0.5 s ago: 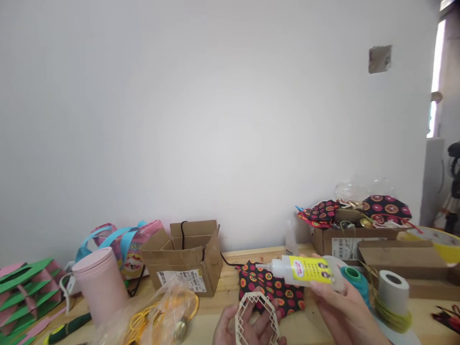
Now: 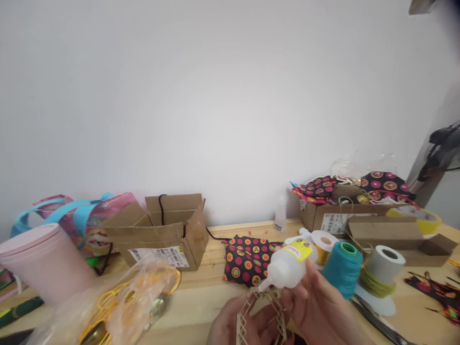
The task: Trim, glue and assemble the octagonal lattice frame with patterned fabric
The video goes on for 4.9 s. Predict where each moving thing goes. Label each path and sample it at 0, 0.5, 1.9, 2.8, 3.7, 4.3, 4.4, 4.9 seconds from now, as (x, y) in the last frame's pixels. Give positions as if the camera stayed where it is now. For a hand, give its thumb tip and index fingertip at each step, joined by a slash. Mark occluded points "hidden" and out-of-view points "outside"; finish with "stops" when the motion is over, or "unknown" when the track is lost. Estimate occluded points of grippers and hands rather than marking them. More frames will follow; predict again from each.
octagonal wooden lattice frame: (262, 319) (258, 321) (243, 313) (247, 327) (257, 343) outside stops
white glue bottle with yellow label: (291, 264) (294, 250) (281, 276) stops
left hand: (249, 292)/(268, 287) (242, 296)/(262, 288) (232, 277)/(253, 278) (243, 284)/(264, 289) (246, 287)/(270, 293) (250, 313)/(263, 298) (246, 309)/(260, 296) (247, 307)/(262, 294)
right hand: (306, 261)/(293, 262) (313, 246)/(296, 234) (268, 293)/(270, 262) (265, 329)/(271, 341) (326, 320)/(329, 335) (273, 335)/(283, 334) (274, 331)/(287, 330) (275, 335)/(281, 330)

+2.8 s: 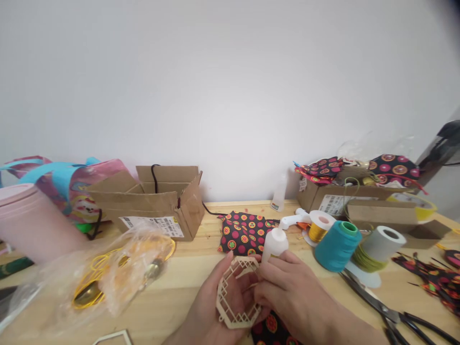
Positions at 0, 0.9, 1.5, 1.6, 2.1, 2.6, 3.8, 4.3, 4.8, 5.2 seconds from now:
octagonal wooden lattice frame: (239, 292) (249, 307) (248, 316) (244, 311) (246, 314) (247, 313) (256, 332) (254, 324) (249, 314) (255, 319)
white glue bottle with yellow label: (275, 247) (275, 247) (275, 247) (275, 247) (275, 247) (275, 247) (275, 247) (275, 247) (275, 247) (264, 238)
left hand: (237, 255)/(259, 260) (240, 257)/(265, 264) (244, 281)/(260, 268) (241, 277)/(256, 266) (242, 276)/(258, 264) (242, 270)/(259, 267) (249, 266)/(280, 301) (235, 257)/(274, 290) (232, 257)/(264, 269) (245, 267)/(275, 278)
right hand: (256, 294)/(262, 305) (321, 290)/(321, 303) (266, 301)/(275, 300) (268, 298)/(279, 296) (269, 302)/(273, 296) (273, 299)/(266, 292) (275, 288)/(267, 298) (333, 272)/(325, 279) unknown

